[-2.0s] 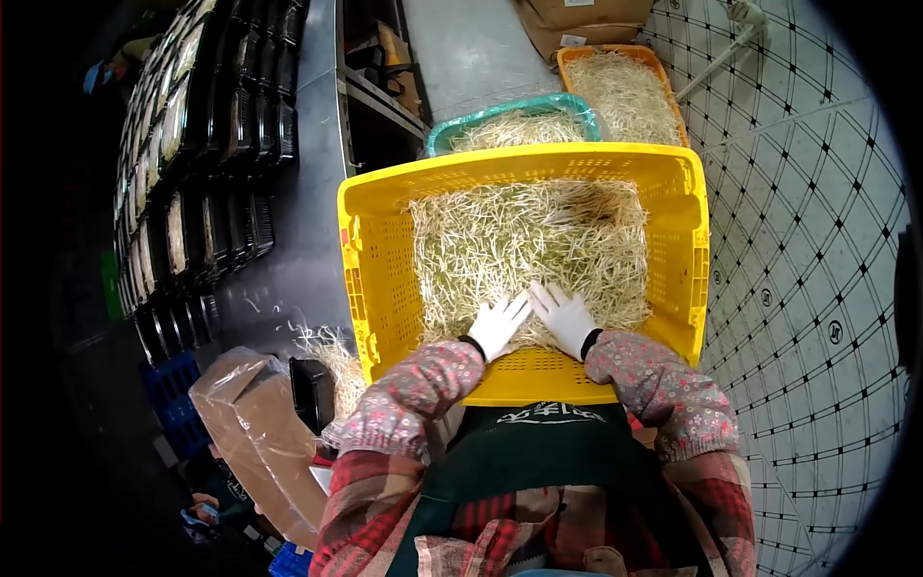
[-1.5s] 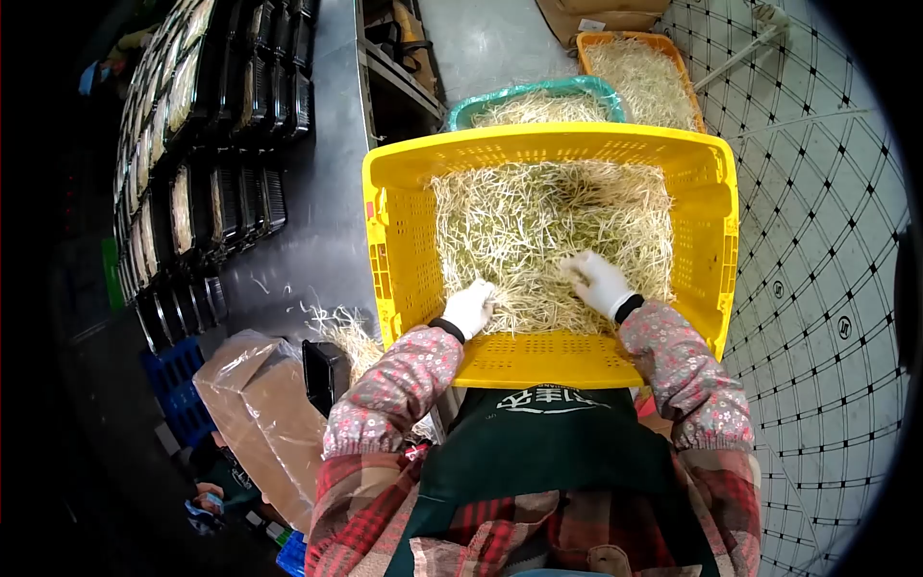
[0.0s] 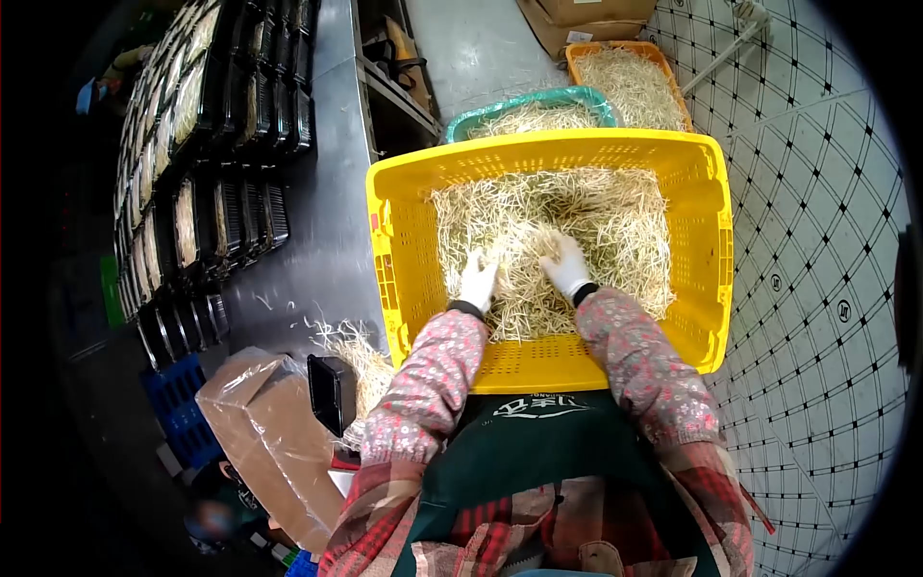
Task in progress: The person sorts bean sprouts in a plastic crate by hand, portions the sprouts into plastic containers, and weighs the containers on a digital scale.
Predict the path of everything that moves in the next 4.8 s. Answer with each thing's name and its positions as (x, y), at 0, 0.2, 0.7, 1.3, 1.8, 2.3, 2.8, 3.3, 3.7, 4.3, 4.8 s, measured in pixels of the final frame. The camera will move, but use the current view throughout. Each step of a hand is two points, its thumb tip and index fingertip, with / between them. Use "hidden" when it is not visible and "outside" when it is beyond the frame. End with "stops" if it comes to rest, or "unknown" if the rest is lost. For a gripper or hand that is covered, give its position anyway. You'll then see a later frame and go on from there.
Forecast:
black plastic tray: (332, 392) (332, 392) (332, 392) (332, 392) (332, 392) (321, 394) (321, 493) (355, 514) stops
handful of bean sprouts: (521, 254) (510, 254) (509, 256) (517, 245) (506, 250) (425, 277) (322, 503) (354, 520) stops
bundle of bean sprouts: (368, 375) (368, 375) (368, 375) (368, 375) (368, 375) (368, 375) (368, 375) (368, 375) (368, 375) (363, 378) (332, 386)
left hand: (496, 257)/(487, 245) (505, 264)/(498, 248) (489, 287)/(497, 226) (502, 282)/(505, 256) (319, 432)/(305, 432) (330, 428)/(320, 418) (339, 507)/(324, 499) (377, 529)/(370, 529) (361, 560)/(341, 575) (369, 420)/(326, 402) (353, 438)/(331, 426)
right hand: (543, 257)/(554, 229) (516, 267)/(508, 237) (533, 287)/(518, 221) (534, 257)/(534, 233) (521, 264)/(513, 235) (438, 304)/(419, 273) (318, 496)/(295, 497) (380, 541)/(355, 524) (284, 456)/(244, 435) (369, 391)/(324, 380) (295, 396)/(281, 379)

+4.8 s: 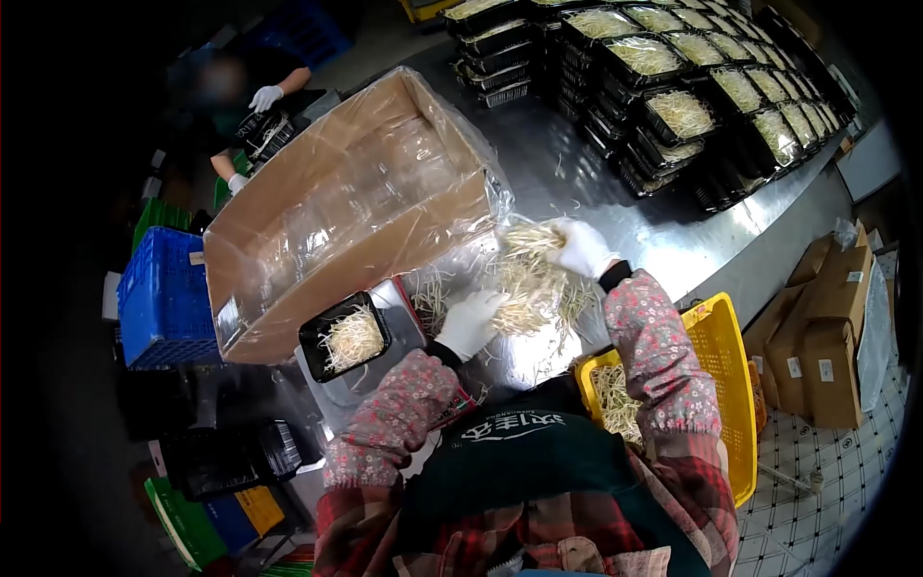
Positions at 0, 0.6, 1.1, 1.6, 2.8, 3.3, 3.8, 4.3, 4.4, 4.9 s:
bundle of bean sprouts: (528, 277) (531, 276) (528, 288) (534, 276) (533, 272) (507, 285) (492, 280) (351, 337) (341, 359) (344, 359)
left hand: (495, 324)/(506, 297) (515, 309)/(520, 243) (479, 308)/(478, 279) (500, 314)/(513, 293) (491, 296)/(496, 282) (464, 326)/(463, 300) (344, 356)/(336, 341) (303, 362)/(292, 342) (309, 362)/(297, 338) (346, 358)/(328, 334)
right hand: (547, 255)/(549, 228) (558, 308)/(548, 238) (580, 287)/(578, 260) (555, 261)/(558, 244) (578, 248)/(582, 240) (508, 269)/(529, 221) (511, 296)/(510, 247) (394, 337)/(358, 288) (372, 346)/(344, 320) (369, 370)/(336, 329)

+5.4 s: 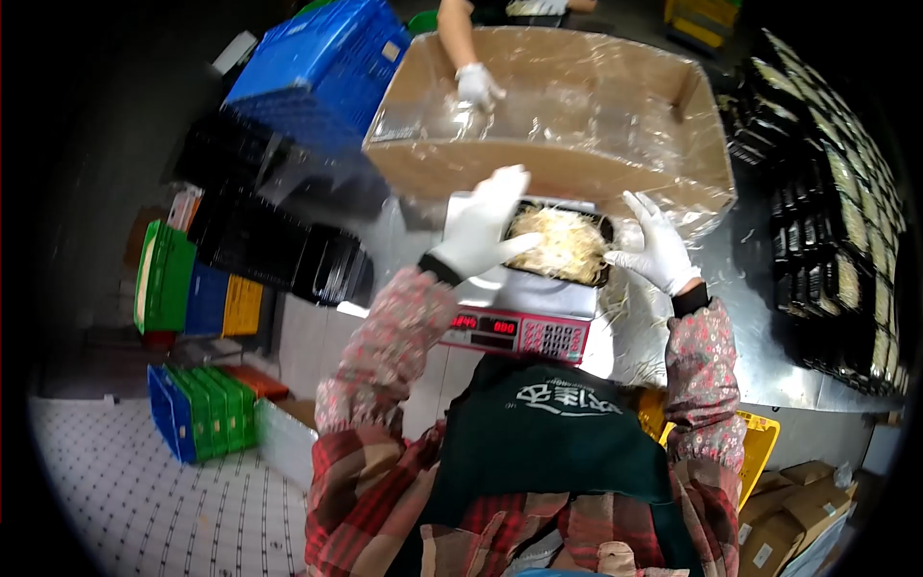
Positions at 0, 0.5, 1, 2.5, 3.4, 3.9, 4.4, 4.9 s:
black plastic tray: (557, 242) (557, 242) (557, 242) (495, 215) (536, 232) stops
bundle of bean sprouts: (557, 242) (557, 242) (557, 240) (508, 218) (536, 233) stops
small clump of loose bean sprouts: hidden hidden hidden (680, 299) (686, 309) (689, 313) (701, 316) (697, 326)
left hand: (532, 231)/(522, 177) (565, 255)/(565, 215) (562, 273)/(557, 208) (510, 234)/(496, 191) (566, 267)/(555, 197) (636, 377)/(658, 309) (664, 314)/(674, 304) (626, 314)/(629, 309)
right hand: (613, 256)/(630, 196) (634, 226)/(637, 221) (564, 249)/(569, 216) (485, 324)/(474, 283) (678, 308)/(680, 296) (673, 328)/(673, 303) (694, 338)/(698, 323) (709, 355)/(712, 357)

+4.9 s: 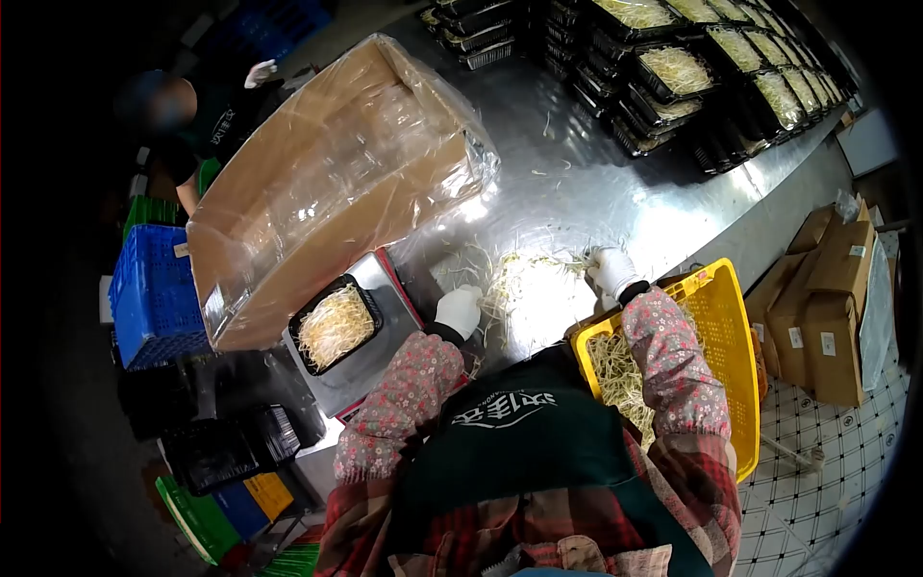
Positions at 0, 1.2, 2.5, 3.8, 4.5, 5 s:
small clump of loose bean sprouts: (534, 270) (516, 267) (478, 282) (456, 295) hidden hidden
left hand: (477, 304)/(477, 297) (503, 287)/(508, 270) (460, 385)/(461, 369) (296, 389)/(287, 374) (320, 340)/(309, 323) (322, 328)/(314, 307)
right hand: (588, 268)/(595, 265) (531, 265)/(527, 251) (491, 287)/(499, 246) (476, 263)/(481, 254) (334, 325)/(330, 318) (322, 315)/(315, 290)

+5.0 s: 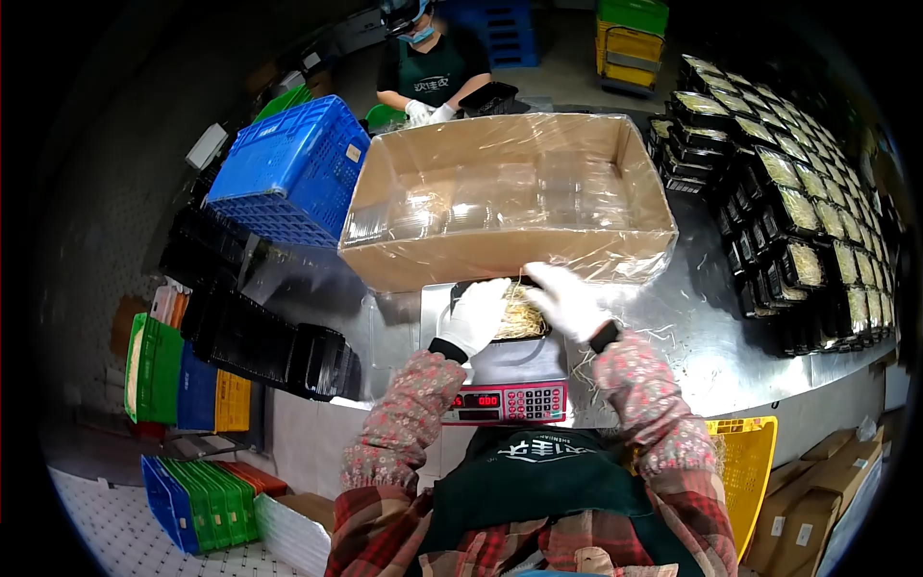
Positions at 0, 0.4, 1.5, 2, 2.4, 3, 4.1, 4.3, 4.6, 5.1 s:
black plastic tray: (500, 310) (500, 310) (500, 310) (500, 310) (500, 310) (500, 310) (501, 310) (501, 309) (499, 309) (611, 323)
clear plastic lid: hidden hidden hidden (575, 201) (551, 252) (502, 312) (501, 309) (501, 308) (499, 308) (612, 322)
bundle of bean sprouts: (512, 313) (512, 313) (512, 313) (512, 313) (512, 313) (512, 313) (501, 311) (501, 309) (490, 314) (611, 323)
left hand: (498, 305)/(504, 285) (508, 308)/(507, 290) (451, 272)/(454, 251) (480, 327)/(464, 298) (418, 290)/(425, 272) (476, 314)/(470, 294) (465, 335)/(459, 337) (463, 329)/(460, 335) (508, 340)/(522, 343) (543, 340)/(550, 355)
right hand: (530, 294)/(532, 271) (496, 315)/(512, 277) (594, 235)/(588, 231) (598, 193)/(589, 185) (585, 239)/(572, 228) (551, 291)/(551, 273) (541, 325)/(551, 326) (542, 321)/(553, 330) (470, 296)/(475, 263) (635, 311)/(633, 303)

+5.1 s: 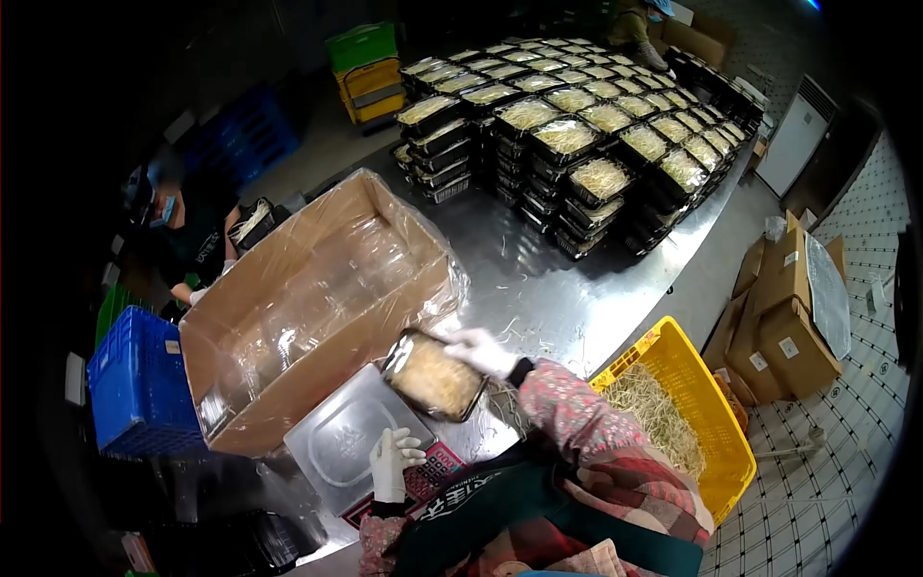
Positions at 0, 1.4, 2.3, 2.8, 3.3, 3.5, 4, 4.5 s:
black plastic tray: hidden (265, 537) (422, 346) (486, 346) stops
left hand: (386, 429)/(405, 434) (271, 532)/(261, 536) (409, 391)/(409, 380) (584, 400)/(591, 373) (679, 440)/(683, 417) (672, 447)/(680, 426) (675, 452)/(674, 424) (661, 458)/(673, 432)
right hand: (446, 352)/(443, 344) (419, 392)/(403, 367) (491, 461)/(487, 442) (695, 487)/(702, 479) (684, 443)/(695, 443) (693, 443)/(694, 447) (691, 443)/(687, 449) (687, 439)/(684, 446)

